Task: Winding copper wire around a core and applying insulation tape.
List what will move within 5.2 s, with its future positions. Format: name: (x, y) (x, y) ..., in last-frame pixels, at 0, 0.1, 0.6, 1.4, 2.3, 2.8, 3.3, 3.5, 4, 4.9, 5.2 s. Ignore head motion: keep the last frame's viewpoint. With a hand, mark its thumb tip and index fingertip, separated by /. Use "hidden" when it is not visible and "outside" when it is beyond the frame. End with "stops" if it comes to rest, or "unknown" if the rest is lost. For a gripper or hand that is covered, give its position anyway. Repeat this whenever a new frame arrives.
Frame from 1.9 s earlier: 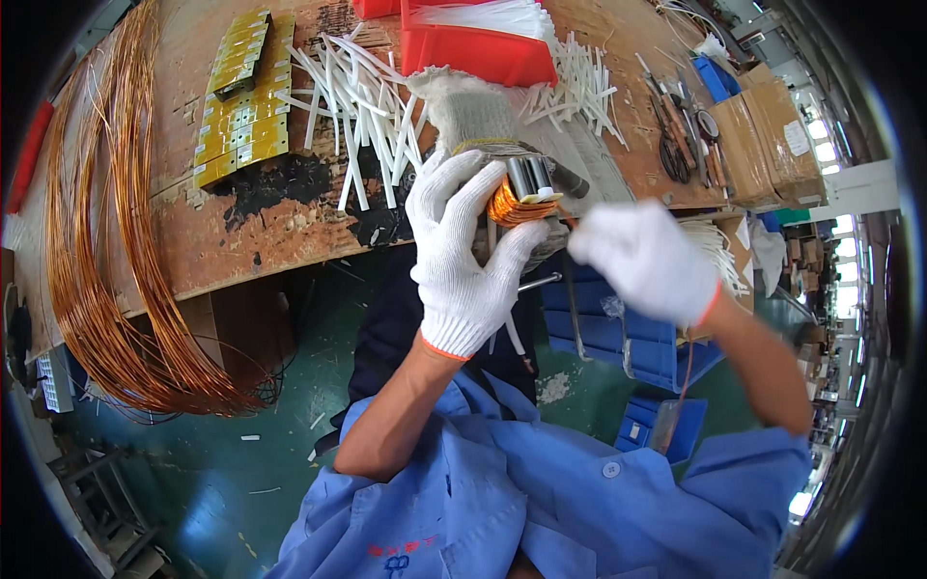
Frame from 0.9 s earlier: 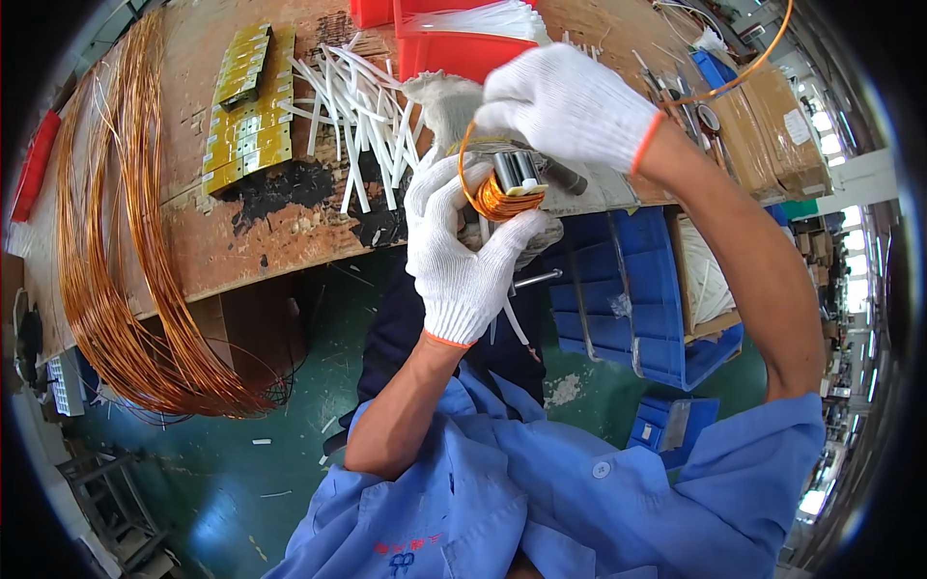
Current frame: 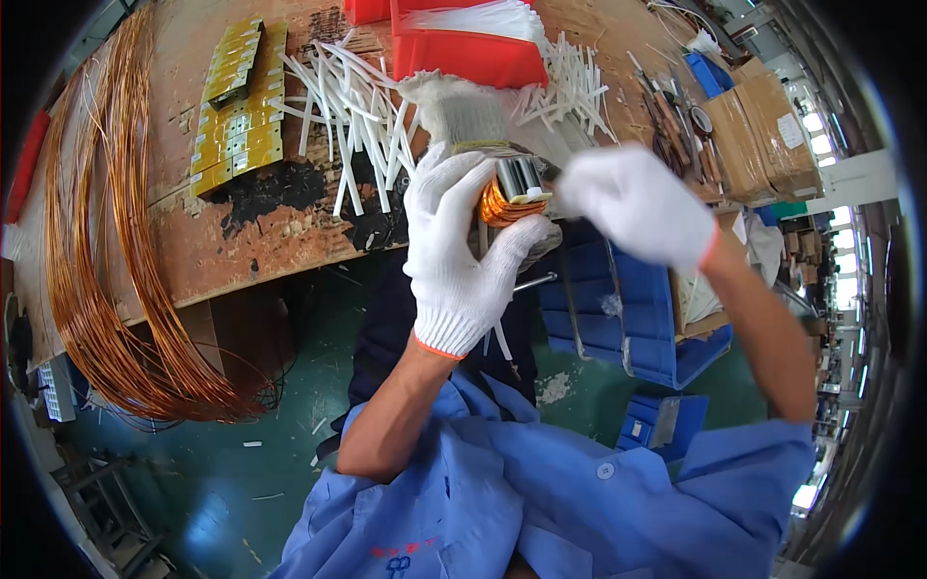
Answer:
copper winding wire: (503, 211) (519, 215) (504, 217) (478, 222) (504, 206) (570, 225) (588, 232) (609, 241) (597, 234) (582, 228) (578, 225)
left hand: (544, 232)/(495, 168) (545, 234)/(508, 158) (546, 233)/(506, 173) (533, 360)/(575, 350) (547, 351)/(585, 343) (580, 363)/(617, 356) (613, 373)/(628, 371) (624, 375)/(636, 371) stops
right hand: (554, 211)/(562, 204) (576, 321)/(574, 293) (528, 155)/(527, 166) (582, 414)/(566, 434) (624, 230)/(616, 218) (627, 393)/(645, 375) (616, 397)/(639, 376) (620, 404)/(640, 370) (621, 398)/(638, 374) (608, 398)/(629, 372) (617, 399)/(640, 372)

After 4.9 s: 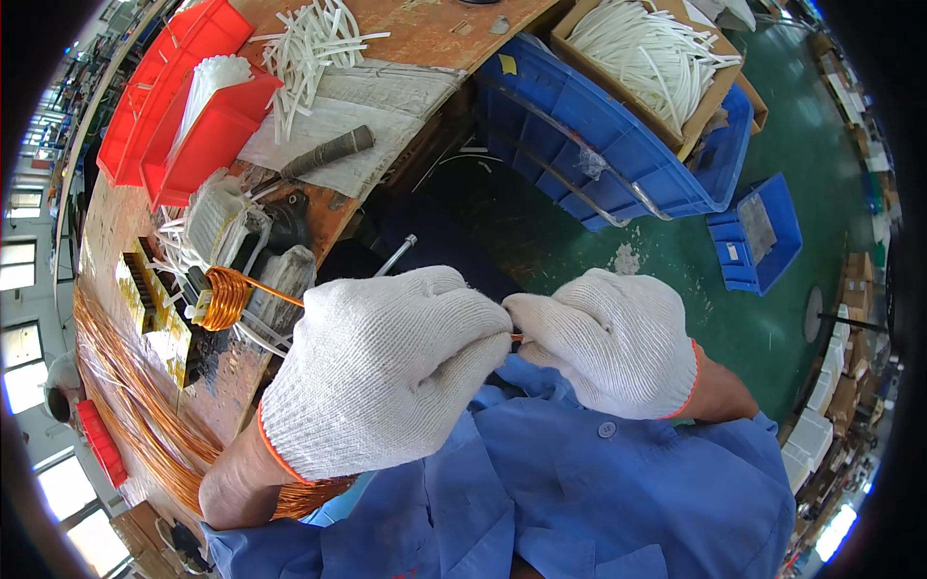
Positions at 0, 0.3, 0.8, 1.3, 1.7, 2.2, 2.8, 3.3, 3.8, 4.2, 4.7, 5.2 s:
metal core with yellow end plate: (198, 294) (198, 294) (198, 294) (198, 294) (198, 294) (207, 292) (209, 290) (211, 286) (202, 290) (205, 293) (222, 284) (216, 286)
copper winding wire: (227, 298) (225, 298) (227, 297) (225, 281) (227, 292) (244, 285) (226, 290) (229, 295) (222, 308) (239, 293) (257, 286) (254, 286)
white insulating sleeve: hidden hidden hidden hidden hidden (467, 382) (264, 285) (252, 286) (236, 287) (246, 294) (251, 303) (247, 312)
white zip tie: hidden hidden hidden hidden hidden hidden (332, 352) (332, 352) (332, 352) (332, 352) (332, 352) (268, 297)
left hand: (483, 347)/(488, 326) (484, 344)/(485, 330) (489, 348)/(479, 308) (348, 334)/(373, 297) (345, 335)/(368, 307) (269, 315)/(240, 256) (265, 306)/(241, 250) (258, 297)/(248, 246) (261, 347)/(197, 275) (242, 329)/(196, 245) (262, 316)/(211, 240) (263, 318)/(209, 242)
right hand: (517, 356)/(512, 314) (520, 357)/(515, 313) (520, 342)/(508, 287) (510, 328)/(498, 301) (392, 336)/(402, 327) (400, 348)/(404, 381) (283, 295)/(300, 330) (264, 292)/(283, 333) (229, 325)/(256, 356) (319, 362)/(317, 342) (329, 337)/(297, 341) (268, 350)/(283, 338)

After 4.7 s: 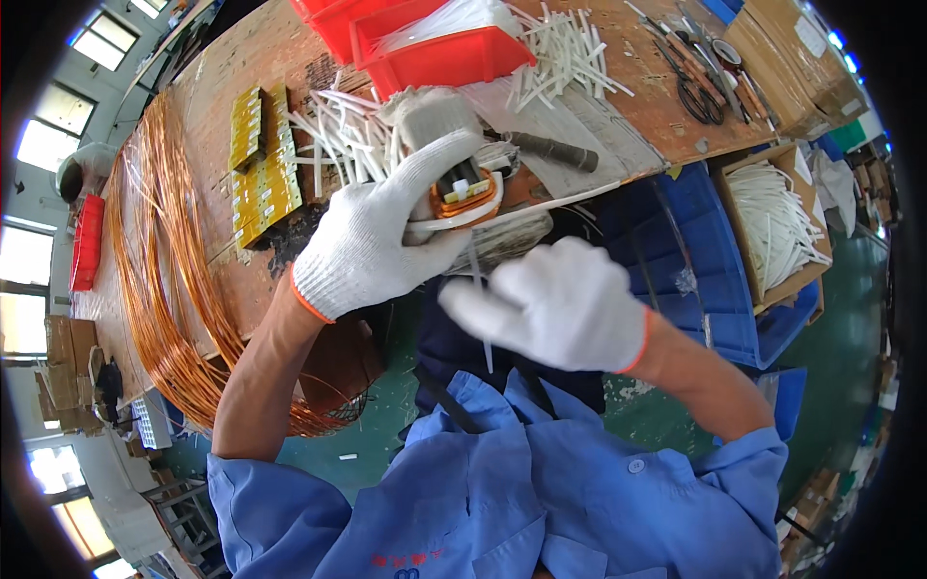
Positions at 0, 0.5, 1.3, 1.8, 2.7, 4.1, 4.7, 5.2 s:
metal core with yellow end plate: (463, 185) (462, 185) (462, 182) (469, 185) (462, 186) (235, 129) outside hidden
copper winding wire: (471, 211) (471, 209) (446, 201) (471, 214) (458, 215) (226, 154) outside hidden
white insulating sleeve: (452, 221) (444, 226) (432, 228) (458, 228) (448, 230) (299, 172) hidden hidden
white zip tie: (479, 282) (472, 227) (465, 174) (469, 221) (483, 244) hidden hidden hidden
metal core with yellow end plate: hidden hidden hidden hidden hidden hidden (242, 146) (258, 157)
left hand: (449, 239)/(458, 140) (450, 242)/(457, 140) (451, 240)/(450, 136) (455, 242)/(458, 141) (451, 243)/(453, 143) (219, 163)/(220, 131) (271, 268)/(261, 255) (264, 165)/(265, 123)
right hand: (507, 298)/(484, 283) (476, 275)/(479, 272) (451, 207)/(463, 162) (472, 280)/(467, 261) (519, 265)/(500, 284) (236, 214)/(300, 238) outside (341, 8)/(331, 12)

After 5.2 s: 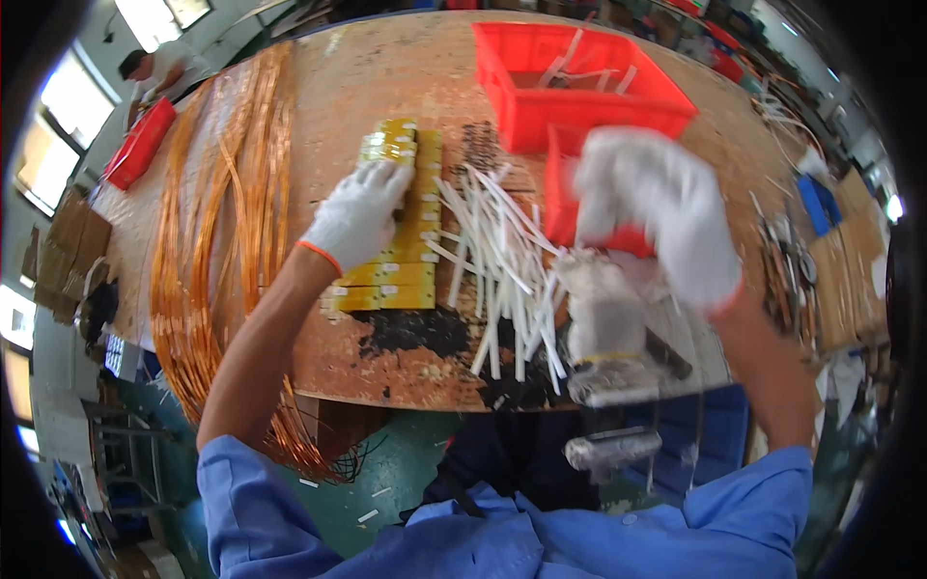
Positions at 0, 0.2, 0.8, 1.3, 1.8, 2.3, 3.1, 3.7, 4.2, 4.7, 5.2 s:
metal core with yellow end plate: (382, 203) (370, 190) (623, 404) (619, 411) (617, 407) (633, 415) (635, 433) stops
metal vise handle: hidden hidden (584, 463) (571, 460) (615, 492) (594, 465) (600, 474) stops
copper winding wire: hidden hidden hidden hidden hidden hidden hidden (266, 237) (260, 246) (240, 246) (502, 452)
left hand: (385, 215)/(405, 169) (373, 201)/(391, 162) (646, 414)/(639, 335) (605, 418)/(607, 361) (602, 413)/(600, 356) (627, 428)/(629, 370) (267, 242)/(258, 242) (284, 235)/(271, 237) (269, 239)/(262, 245) (233, 209)/(258, 220) (328, 208)/(334, 224)
right hand: (617, 166)/(593, 149) (524, 537)/(519, 509) (522, 507)/(544, 455) (557, 460)/(561, 449) (597, 491)/(625, 459) (604, 452)/(626, 430) (563, 481)/(561, 464) (520, 483)/(519, 465) (510, 489)/(510, 474) (489, 492)/(496, 465) (619, 551)/(600, 543)

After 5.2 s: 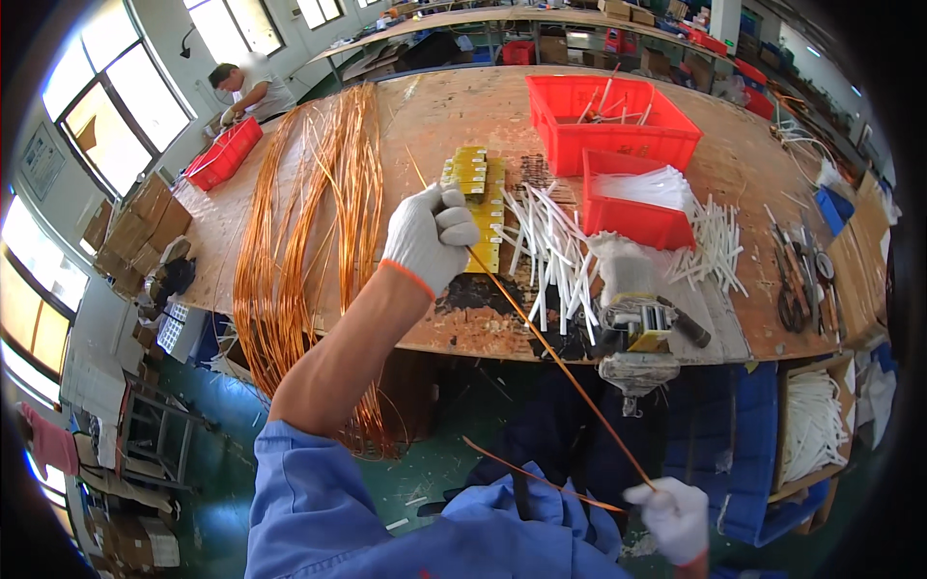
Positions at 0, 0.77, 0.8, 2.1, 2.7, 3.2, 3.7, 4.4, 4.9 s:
copper winding wire: (550, 352) (516, 420) (551, 484) (704, 498) (661, 456) (621, 445) (602, 440) (606, 452) (614, 452)
white insulating sleeve: hidden hidden hidden hidden (539, 302) (562, 360) (588, 435) (593, 432) (576, 430)
left hand: (439, 183)/(445, 188) (461, 269)/(475, 284) (506, 319)/(518, 336) (647, 535)/(635, 539) (518, 317)/(542, 313) (564, 329)/(575, 313) (589, 440)/(584, 443) (601, 444)/(587, 468) (581, 433)/(580, 447)
right hand: (655, 490)/(636, 494) outside outside (744, 467)/(726, 445) (669, 476)/(680, 449) (645, 471)/(632, 466) (594, 469)/(606, 448) (602, 464)/(610, 454) (617, 464)/(618, 453)

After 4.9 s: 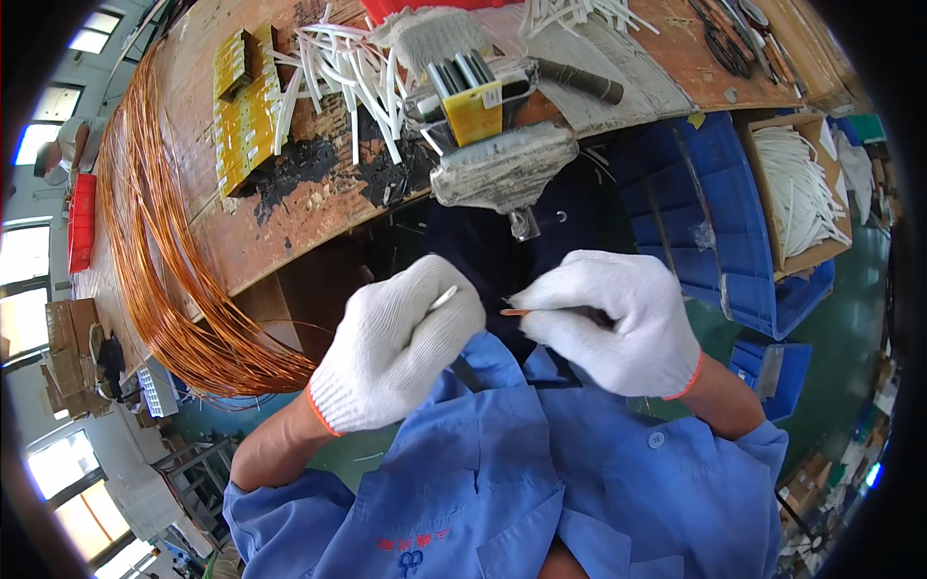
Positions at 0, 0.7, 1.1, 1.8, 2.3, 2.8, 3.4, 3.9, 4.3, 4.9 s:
copper winding wire: (517, 311) (518, 320) (509, 323) (504, 326) (503, 330) (500, 315) (501, 328) (497, 314) (492, 310) (499, 321)
white insulating sleeve: (445, 298) (472, 325) (478, 330) (480, 329) (481, 334) (476, 321) (421, 315) (477, 312) (476, 307) (474, 320)
left hand: (449, 303)/(468, 315) (491, 349)/(498, 303) (483, 353)/(493, 301) (478, 347)/(488, 295) (480, 352)/(492, 295) (477, 337)/(488, 283) (467, 346)/(486, 293) (470, 325)/(481, 287) (471, 321)/(482, 284) (483, 333)/(487, 289)
right hand: (531, 327)/(525, 311) (532, 331)/(523, 322) (526, 334)/(515, 323) (521, 337)/(512, 328) (521, 336)/(508, 332) (518, 334)/(511, 322) (517, 337)/(515, 324) (517, 333)/(510, 310) (524, 328)/(509, 297) (515, 334)/(504, 315)

